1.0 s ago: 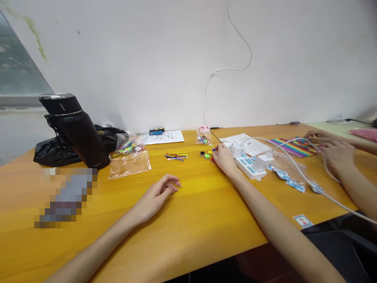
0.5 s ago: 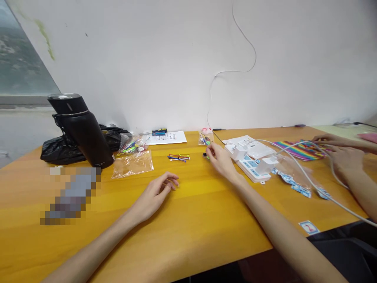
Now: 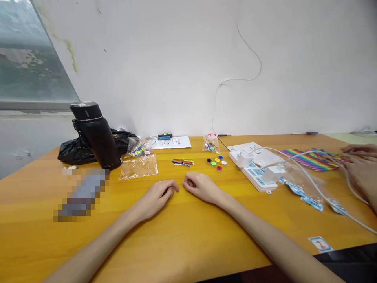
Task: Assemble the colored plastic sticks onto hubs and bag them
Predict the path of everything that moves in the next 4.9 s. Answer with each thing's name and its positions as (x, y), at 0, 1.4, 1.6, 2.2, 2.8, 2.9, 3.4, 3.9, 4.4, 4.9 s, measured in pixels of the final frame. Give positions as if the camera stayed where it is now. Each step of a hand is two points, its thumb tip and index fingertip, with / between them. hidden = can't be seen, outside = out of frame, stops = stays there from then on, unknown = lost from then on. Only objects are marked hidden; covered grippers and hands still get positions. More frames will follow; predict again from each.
red round hub: (219, 168) (219, 168) (219, 168) (219, 168) (199, 178) (195, 179) (175, 189) stops
right hand: (185, 184)/(191, 187) (187, 186)/(190, 188) (187, 186)/(190, 188) (189, 185)/(191, 187) (217, 166)/(218, 167) (213, 168)/(215, 168) (181, 184)/(179, 185) (187, 160)/(187, 161) stops

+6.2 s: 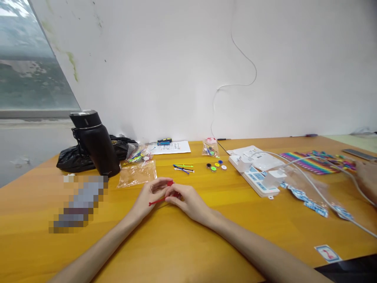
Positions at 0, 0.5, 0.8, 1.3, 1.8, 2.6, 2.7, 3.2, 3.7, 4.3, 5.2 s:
red plastic stick: (160, 200) (166, 186) (167, 186) (167, 185) (168, 186) (170, 184) (170, 184) (172, 184) (172, 184) (174, 185) (168, 179)
left hand: (172, 187)/(173, 182) (172, 188)/(173, 182) (173, 188)/(174, 182) (172, 189)/(174, 182) (172, 188)/(174, 182) (172, 187)/(174, 183) (172, 187)/(174, 182) (173, 188)/(175, 183) (173, 186)/(174, 183) (175, 187)/(175, 184) (167, 180)/(167, 180)
right hand: (167, 199)/(166, 200) (174, 186)/(174, 186) (174, 185)/(174, 186) (173, 187)/(175, 186) (174, 187)/(176, 189) (174, 187)/(174, 185) (174, 187)/(174, 185) (173, 188)/(174, 186) (173, 187)/(174, 185) (180, 174)/(181, 185) (172, 189)/(173, 194)

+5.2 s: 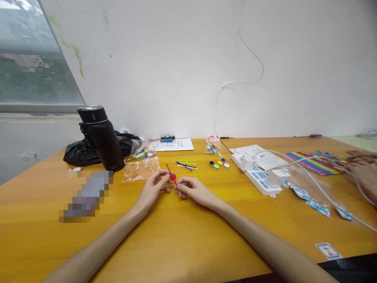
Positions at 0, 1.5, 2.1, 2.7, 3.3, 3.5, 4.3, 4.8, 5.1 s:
red round hub: (173, 177) (138, 187) (136, 191) stops
red plastic stick: (172, 175) (138, 186) (136, 190) stops
green round hub: (216, 166) (216, 166) (216, 166) (217, 165) (201, 166) (182, 182) (181, 189) stops
left hand: (171, 176)/(171, 176) (173, 184)/(174, 180) (177, 196)/(181, 191) (179, 194)/(181, 198) (178, 191)/(181, 189) (181, 190)/(181, 180) (183, 192)/(183, 189) stops
right hand: (176, 185)/(177, 190) (141, 189)/(143, 191) (154, 182)/(148, 181) (216, 167)/(214, 165) (200, 168)/(201, 166) (183, 185)/(183, 182) (195, 170)/(193, 165) (200, 170)/(200, 171) (204, 170)/(204, 172)

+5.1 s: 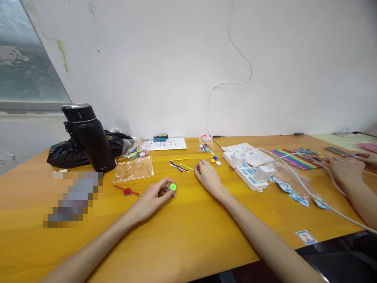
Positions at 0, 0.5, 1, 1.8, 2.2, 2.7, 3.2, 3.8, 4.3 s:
green plastic stick: (186, 166) (186, 167) (183, 165) (170, 176) (171, 173) (168, 180) stops
left hand: (176, 190)/(176, 189) (176, 190)/(176, 188) (174, 187)/(177, 182) (172, 184)/(175, 181) (173, 184)/(176, 180) (172, 184)/(175, 180) (174, 186)/(178, 182) (171, 183)/(177, 177) (172, 184)/(177, 179)
right hand: (197, 168)/(197, 170) (191, 169)/(191, 170) (186, 167)/(186, 168) (176, 181)/(175, 181) (175, 180)/(174, 177) (174, 183)/(175, 183) (174, 181)/(175, 181) (174, 182)/(175, 178) (173, 183)/(174, 188)

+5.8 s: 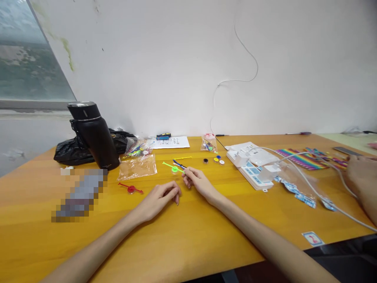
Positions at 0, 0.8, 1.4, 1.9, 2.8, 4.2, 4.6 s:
green round hub: (174, 169) (142, 180) stops
green plastic stick: (174, 167) (140, 179) stops
black round hub: (206, 160) (206, 160) (206, 160) (195, 167) (175, 178) (170, 175) (171, 176)
black plastic stick: (180, 164) (180, 164) (180, 164) (180, 164) (180, 164) (194, 155) (174, 164)
left hand: (180, 189)/(180, 198) (183, 194)/(180, 207) (181, 192)/(179, 205) (180, 191)/(178, 204) (176, 182)/(174, 178) (170, 176)/(171, 172) (170, 176)/(172, 172)
right hand: (183, 169)/(184, 178) (151, 179)/(151, 185) (177, 167)/(173, 170) (203, 163)/(200, 163) (190, 166)/(187, 165) (197, 159)/(199, 159) (182, 170)/(184, 170)

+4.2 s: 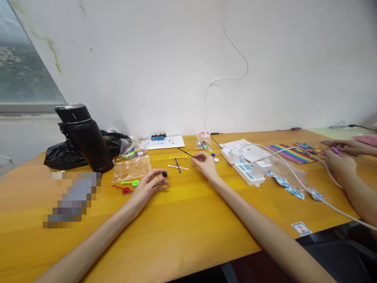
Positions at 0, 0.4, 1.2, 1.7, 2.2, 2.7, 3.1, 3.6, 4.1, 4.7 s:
black plastic stick: (187, 153) (167, 163) (164, 170) (164, 170) (164, 171) (163, 174) (163, 174) (162, 174) (160, 170) (164, 171)
right hand: (191, 158)/(194, 158) (177, 169)/(178, 169) (173, 174)/(174, 177) (172, 174)/(174, 176) (171, 176)/(173, 177) (169, 179)/(171, 181) (167, 184)/(168, 184) (168, 183)/(168, 184) (169, 179)/(171, 182) (177, 172)/(179, 178)

